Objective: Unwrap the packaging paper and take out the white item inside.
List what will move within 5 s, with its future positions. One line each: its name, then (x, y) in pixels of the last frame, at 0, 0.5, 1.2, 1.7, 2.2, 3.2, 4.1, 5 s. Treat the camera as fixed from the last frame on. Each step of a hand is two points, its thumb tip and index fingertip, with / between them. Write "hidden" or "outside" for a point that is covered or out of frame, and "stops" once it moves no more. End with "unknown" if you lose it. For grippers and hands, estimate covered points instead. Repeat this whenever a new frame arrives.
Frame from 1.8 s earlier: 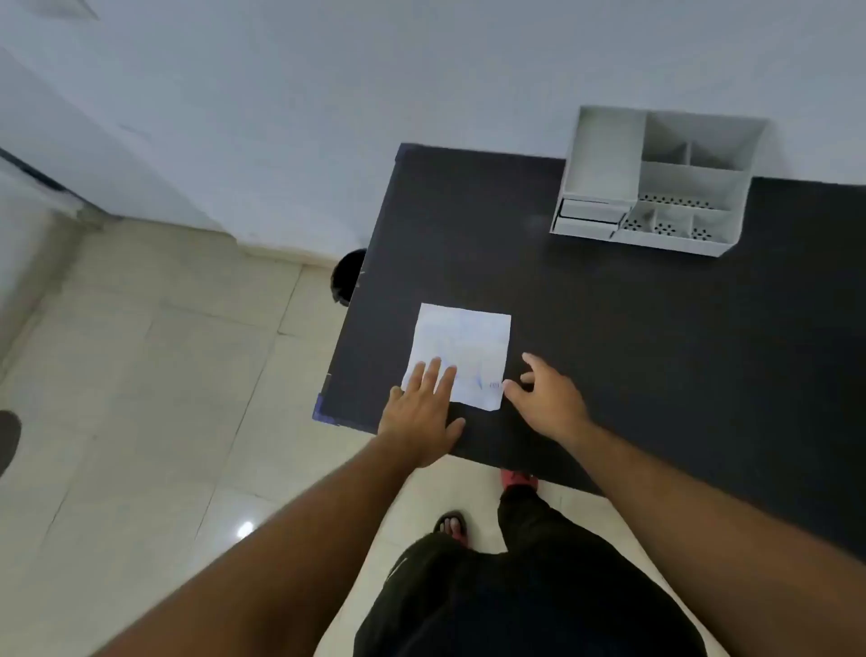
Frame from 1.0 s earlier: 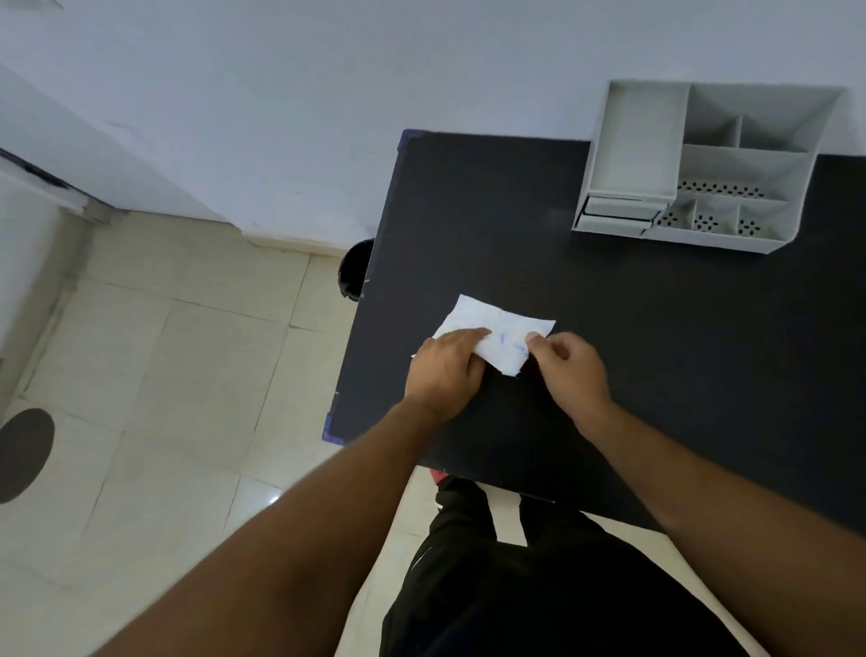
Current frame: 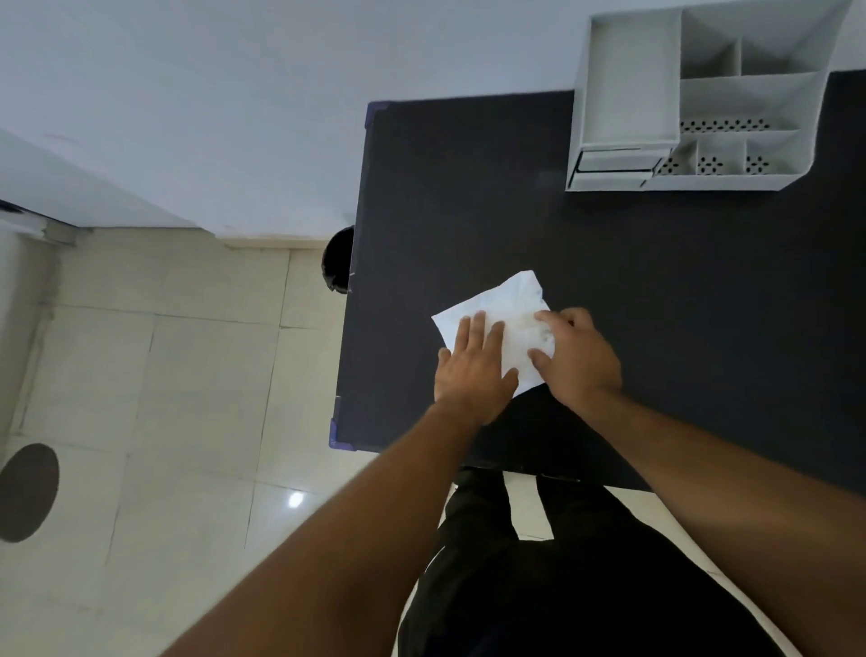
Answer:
white packaging paper with blue print: (498, 325) (495, 326) (494, 326) (466, 336) (473, 338) (485, 335) (488, 314) (521, 292)
left hand: (514, 367)/(494, 319) (514, 359)/(500, 307) (474, 358)/(487, 303) (530, 341)/(508, 328) (483, 342)/(486, 352) (429, 288)/(431, 304) (444, 318)/(430, 309) (497, 246)/(472, 261)
right hand: (533, 350)/(541, 313) (549, 310)/(552, 310) (561, 315)/(552, 315) (529, 333)/(514, 333) (553, 346)/(543, 344) (530, 292)/(528, 293) (538, 331)/(542, 301) (581, 309)/(595, 291)

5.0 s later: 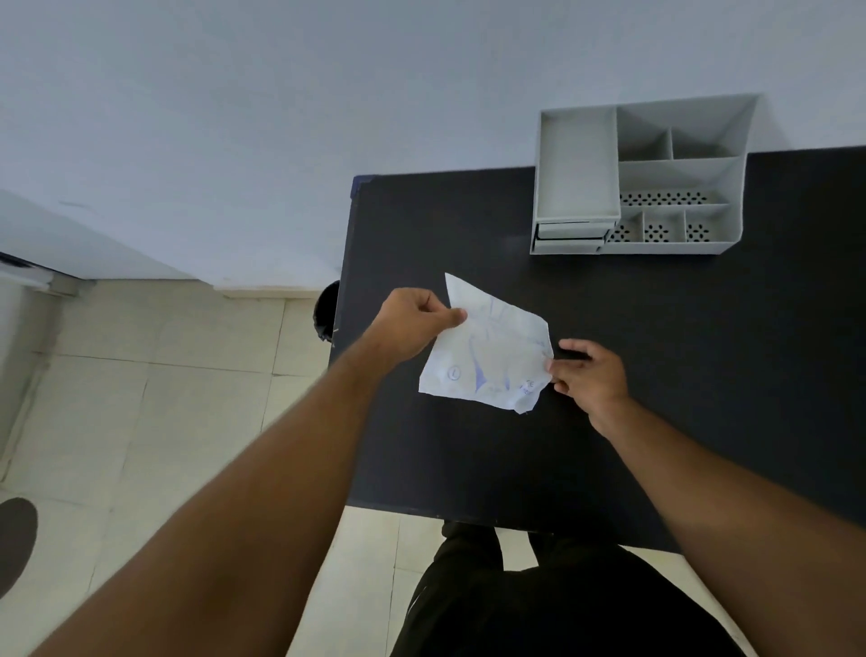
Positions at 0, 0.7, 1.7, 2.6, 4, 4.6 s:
white packaging paper with blue print: (487, 350) (478, 358) (431, 360) (433, 357) (430, 349) (426, 350)
left hand: (461, 310)/(438, 324) (452, 317)/(433, 328) (493, 386)/(468, 352) (462, 356)/(456, 357) (476, 369)/(463, 338) (479, 360)/(461, 330)
right hand: (545, 364)/(559, 346) (546, 381)/(544, 362) (511, 373)/(531, 353) (522, 358)/(518, 352) (523, 368)/(531, 355) (515, 374)/(527, 351)

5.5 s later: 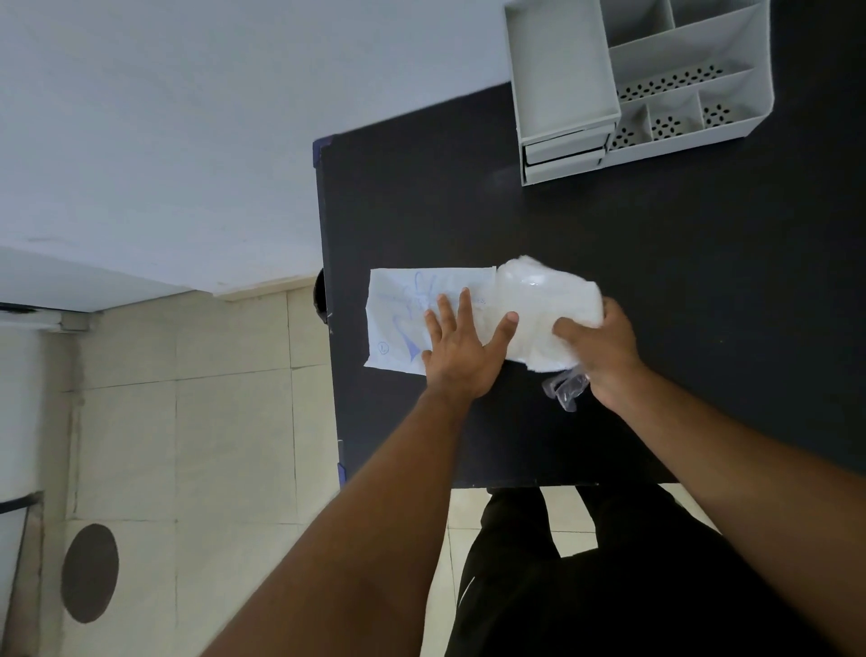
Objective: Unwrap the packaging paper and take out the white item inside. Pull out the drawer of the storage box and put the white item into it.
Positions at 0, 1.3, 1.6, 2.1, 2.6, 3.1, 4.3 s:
soft white item in clear plastic: (547, 314) (489, 223) (486, 238) (489, 247) (475, 248) (494, 217) (456, 192)
left hand: (514, 315)/(464, 290) (482, 251)/(472, 238) (482, 268)/(472, 248) (522, 271)/(511, 251) (490, 280)/(482, 259) (523, 248)/(496, 233) (476, 196)/(451, 212)
right hand: (555, 325)/(574, 301) (561, 262)/(553, 260) (543, 255)/(554, 227) (526, 288)/(502, 251) (493, 281)/(542, 247) (524, 244)/(545, 211) (573, 149)/(568, 160)

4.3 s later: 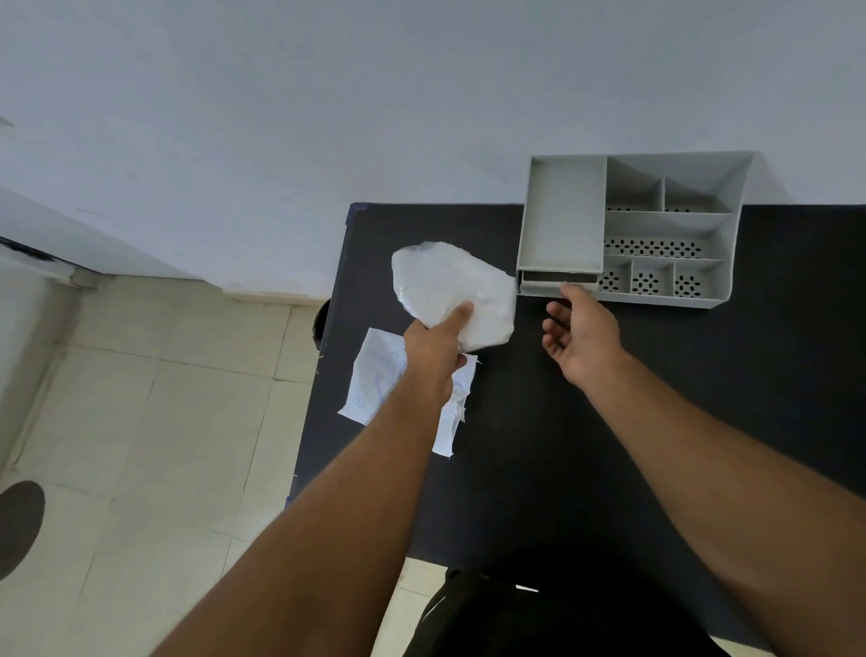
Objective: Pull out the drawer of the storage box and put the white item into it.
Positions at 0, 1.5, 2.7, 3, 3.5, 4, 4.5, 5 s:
soft white item in clear plastic: (453, 294) (443, 345) (557, 327) (557, 326) (553, 323) (551, 323) (549, 330) (552, 331)
grey storage box drawer: (559, 282) (557, 332) hidden hidden hidden hidden (555, 330) (555, 330)
left hand: (469, 303)/(446, 308) (458, 357)/(441, 358) (558, 347)/(500, 326) (561, 344)/(498, 295) (545, 339)/(536, 298) (553, 348)/(541, 311) (543, 349)/(528, 306) (538, 339)/(535, 297)
right hand: (556, 288)/(552, 294) (554, 380)/(545, 394) (589, 342)/(605, 314) (582, 343)/(612, 305) (554, 356)/(563, 310) (552, 348)/(564, 304) (561, 348)/(577, 306) (559, 353)/(580, 293)

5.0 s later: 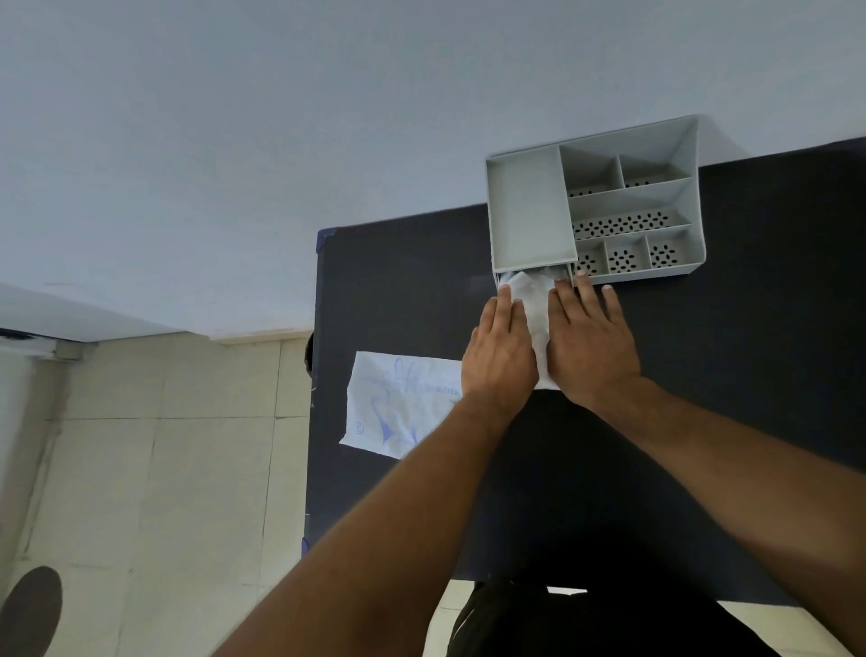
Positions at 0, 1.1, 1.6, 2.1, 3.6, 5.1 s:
soft white item in clear plastic: (536, 325) (543, 322) (538, 317) (533, 304) stops
left hand: (524, 335)/(513, 295) (551, 357)/(509, 307) (543, 377)/(507, 318) (524, 357)/(518, 311) (532, 381)/(519, 361) (535, 377)/(530, 304)
right hand: (546, 346)/(556, 283) (557, 374)/(552, 343) (543, 373)/(551, 333) (549, 360)/(532, 318) (545, 385)/(546, 368) (552, 377)/(545, 300)

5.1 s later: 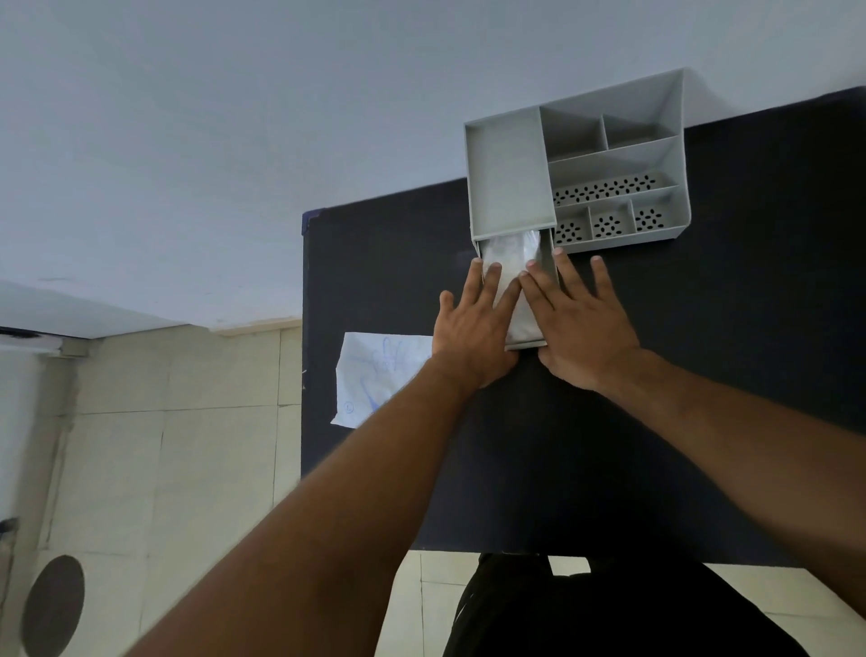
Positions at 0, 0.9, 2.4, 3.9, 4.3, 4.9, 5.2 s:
soft white item in clear plastic: (517, 280) (517, 282) (522, 269) (518, 263) (516, 263) (518, 256) (513, 255)
grey storage box drawer: (520, 290) (518, 286) (521, 276) (519, 271) (518, 270) (519, 264) (516, 260)
left hand: (520, 348)/(513, 275) (532, 344)/(498, 268) (528, 326)/(500, 247) (499, 319)/(509, 267) (501, 327)/(515, 280) (500, 307)/(509, 262) (501, 300)/(511, 271)
right hand: (537, 348)/(527, 269) (529, 350)/(531, 262) (529, 326)/(530, 258) (543, 322)/(534, 271) (535, 324)/(535, 274) (539, 306)/(534, 267) (530, 297)/(523, 257)

